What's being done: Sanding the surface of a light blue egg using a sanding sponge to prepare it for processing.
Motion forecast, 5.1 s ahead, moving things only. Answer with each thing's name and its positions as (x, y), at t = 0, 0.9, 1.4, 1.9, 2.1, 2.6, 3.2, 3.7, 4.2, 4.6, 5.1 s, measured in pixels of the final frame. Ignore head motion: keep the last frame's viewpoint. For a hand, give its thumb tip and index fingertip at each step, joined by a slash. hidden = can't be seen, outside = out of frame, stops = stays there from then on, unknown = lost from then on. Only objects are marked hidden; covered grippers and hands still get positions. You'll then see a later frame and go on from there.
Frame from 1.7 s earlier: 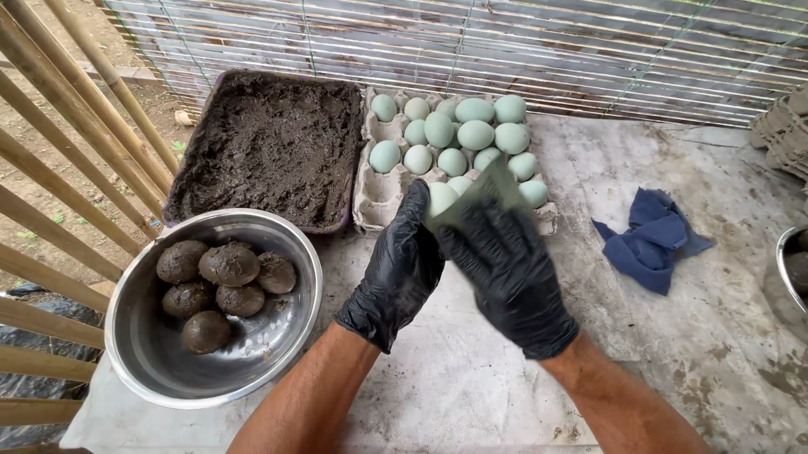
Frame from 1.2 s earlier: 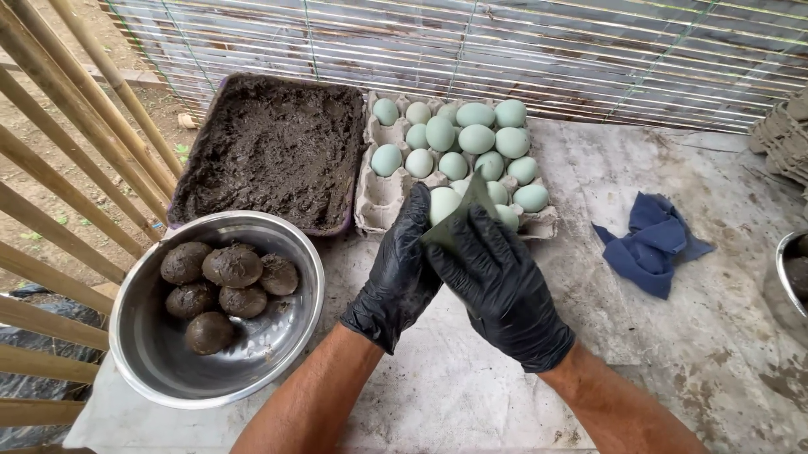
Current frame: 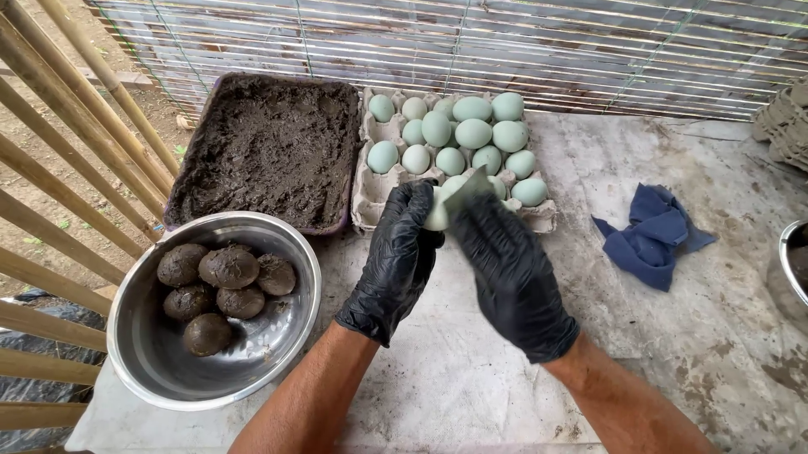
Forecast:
dark green sanding pad: (472, 202) (458, 208) (449, 223) (470, 203) (482, 200) (464, 209) (468, 209) (460, 216) (472, 227) (483, 222) (475, 226)
left hand: (438, 193)/(434, 186) (431, 183)/(436, 179) (434, 181)/(437, 174) (398, 186)/(435, 187) (406, 187)/(440, 186) (426, 189)/(452, 185) (424, 187)/(449, 183) (440, 198)/(453, 182) (438, 190)/(458, 180) (450, 200)/(470, 199) (448, 203)/(464, 201)
right hand: (475, 251)/(446, 211) (463, 264)/(432, 226) (456, 283)/(418, 255) (476, 257)/(450, 214) (476, 256)/(448, 213) (459, 274)/(425, 239) (469, 273)/(432, 238) (466, 273)/(434, 234) (455, 270)/(432, 231) (473, 276)/(451, 219) (470, 289)/(436, 230)

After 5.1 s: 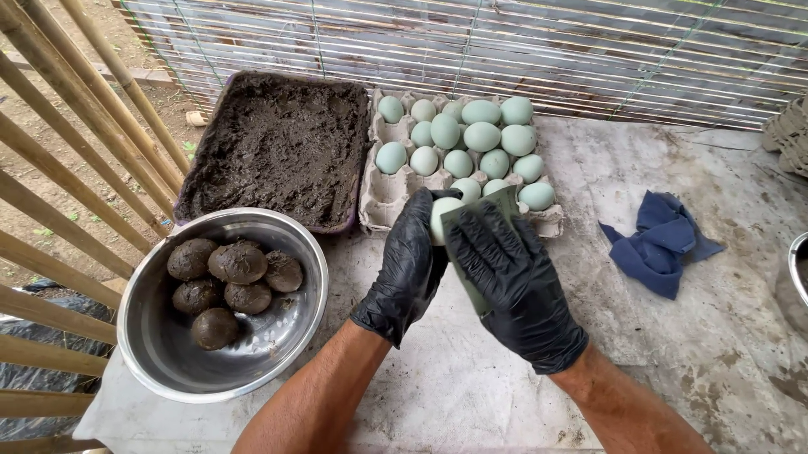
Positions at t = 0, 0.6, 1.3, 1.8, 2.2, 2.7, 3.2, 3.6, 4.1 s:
dark green sanding pad: (481, 230) (482, 225) (495, 219) (537, 202) (489, 220) (464, 242) (462, 230) stops
left hand: (455, 206)/(470, 205) (449, 212)/(465, 201) (436, 202)/(460, 205) (423, 191)/(467, 206) (443, 187)/(471, 191) (428, 191)/(454, 201) (410, 187)/(447, 200) (428, 197)/(442, 200) (426, 186)/(443, 188)
right hand: (474, 292)/(443, 233) (478, 287)/(447, 231) (486, 263)/(462, 216) (533, 218)/(534, 171) (480, 255)/(463, 214) (457, 284)/(436, 244) (480, 273)/(439, 235) (473, 265)/(450, 225) (469, 263)/(441, 231)

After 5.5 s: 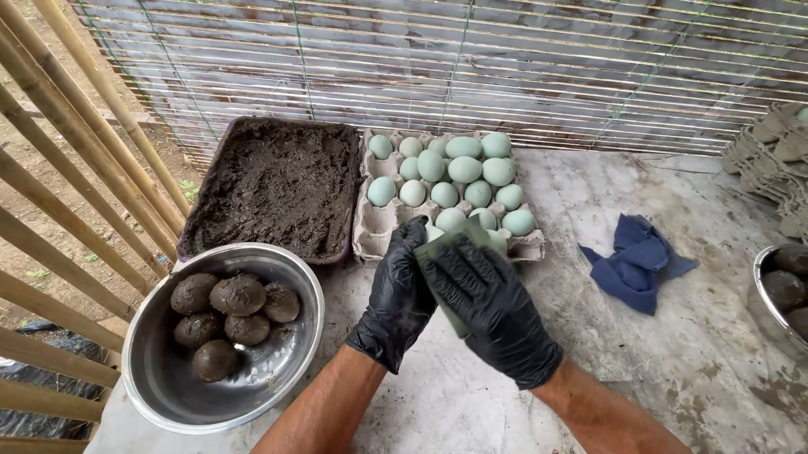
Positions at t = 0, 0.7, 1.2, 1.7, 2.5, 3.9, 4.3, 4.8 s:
light blue egg: (433, 236) (422, 253) (420, 260) (423, 262) (416, 252) (405, 252) (415, 251) (424, 264)
dark green sanding pad: (454, 257) (471, 248) (451, 267) (443, 273) (440, 273) (439, 272) (445, 260) (466, 251)
left hand: (417, 214)/(445, 211) (401, 228)/(429, 231) (393, 235)/(424, 244) (416, 235)/(432, 232) (402, 236)/(419, 233) (404, 241)/(412, 232) (421, 245)/(431, 232) (412, 246)/(429, 237)
right hand: (462, 309)/(422, 266) (464, 267)/(455, 224) (447, 292)/(436, 251) (436, 295)/(430, 251) (437, 313)/(403, 282) (427, 314)/(405, 272) (432, 313)/(410, 267) (460, 277)/(451, 229)

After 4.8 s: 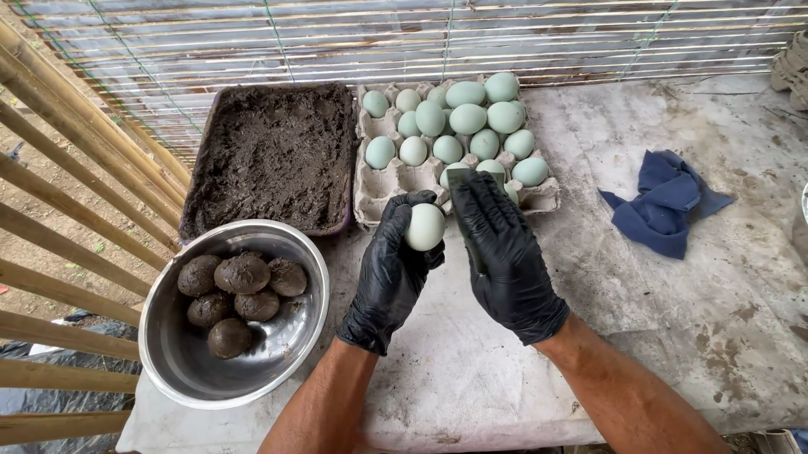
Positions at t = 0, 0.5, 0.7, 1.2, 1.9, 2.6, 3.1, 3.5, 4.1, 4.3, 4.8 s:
light blue egg: (424, 227) (417, 225) (412, 206) (417, 204) (409, 206) (398, 211) (396, 207) (410, 205) (404, 207) (400, 210) (400, 215)
dark green sanding pad: (466, 209) (455, 214) (448, 218) (441, 230) (437, 227) (453, 216) (456, 215) (434, 233) (427, 230) (424, 247) (424, 226)
left hand: (410, 209)/(428, 197) (417, 198)/(428, 185) (414, 199)/(424, 185) (401, 202)/(407, 188) (397, 204)/(403, 190) (384, 197)/(388, 188) (378, 190)/(383, 184) (402, 203)/(417, 184) (400, 195)/(412, 178) (382, 204)/(397, 184) (386, 203)/(403, 190)
right hand: (462, 238)/(446, 187) (452, 262)/(422, 213) (444, 268)/(408, 229) (439, 281)/(406, 233) (443, 283)/(399, 239) (458, 272)/(418, 227) (460, 270)/(427, 223) (438, 280)/(399, 235) (427, 272)/(395, 219) (442, 290)/(401, 240) (426, 263)/(406, 215)

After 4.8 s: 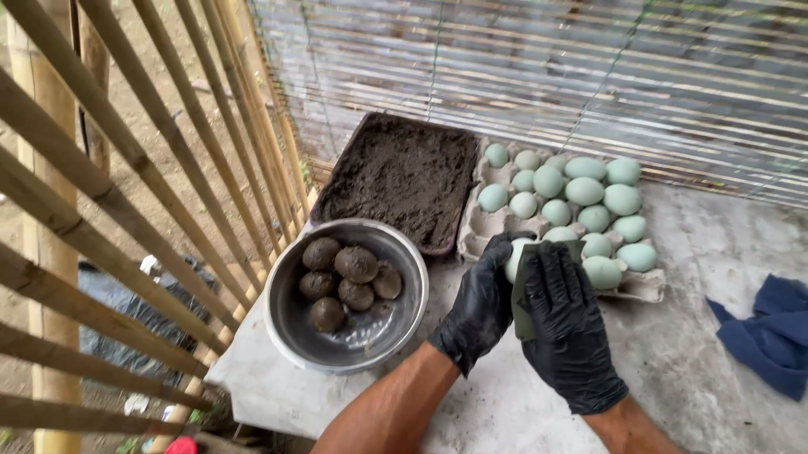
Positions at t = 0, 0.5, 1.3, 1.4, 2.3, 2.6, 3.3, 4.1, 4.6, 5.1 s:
dark green sanding pad: (540, 275) (530, 290) (535, 275) (541, 273) (555, 267) (549, 269) (552, 268) (536, 279) (567, 266) (542, 279)
left hand: (508, 245)/(526, 238) (503, 239)/(519, 232) (506, 240)/(531, 234) (512, 241)/(537, 239) (523, 245)/(537, 231) (520, 248)/(534, 234) (522, 244)/(535, 229) (510, 229)/(534, 227) (528, 247)/(539, 241) (506, 221)/(529, 223)
right hand: (529, 309)/(529, 260) (528, 341)/(513, 280) (537, 326)/(518, 270) (538, 321)/(524, 269) (545, 299)/(543, 256) (540, 315)/(529, 263) (529, 319)/(529, 260) (532, 337)/(503, 281) (544, 312)/(535, 258) (526, 336)/(507, 283)

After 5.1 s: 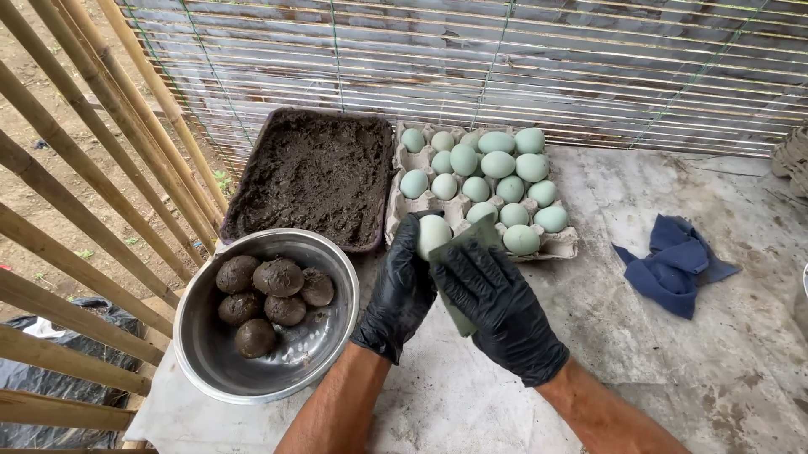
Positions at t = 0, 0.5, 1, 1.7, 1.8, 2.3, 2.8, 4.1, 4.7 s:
light blue egg: (433, 236) (439, 247) (438, 241) (444, 233) (448, 243) (444, 232) (449, 232) (445, 259) (439, 250)
dark green sanding pad: (465, 259) (473, 246) (472, 257) (475, 257) (479, 250) (461, 269) (468, 258) (465, 259) (455, 272)
left hand: (418, 208)/(442, 206) (433, 223)/(460, 225) (437, 221)/(455, 205) (434, 226)/(444, 206) (443, 232)/(457, 213) (415, 221)/(449, 204) (435, 224)/(449, 215) (435, 230)/(447, 237) (419, 224)/(444, 234)
right hand: (460, 316)/(431, 269) (470, 294)/(442, 253) (466, 307)/(441, 261) (471, 285)/(453, 252) (482, 286)/(459, 241) (472, 311)/(438, 268) (453, 301)/(445, 248) (458, 288)/(455, 247) (462, 300)/(440, 262)

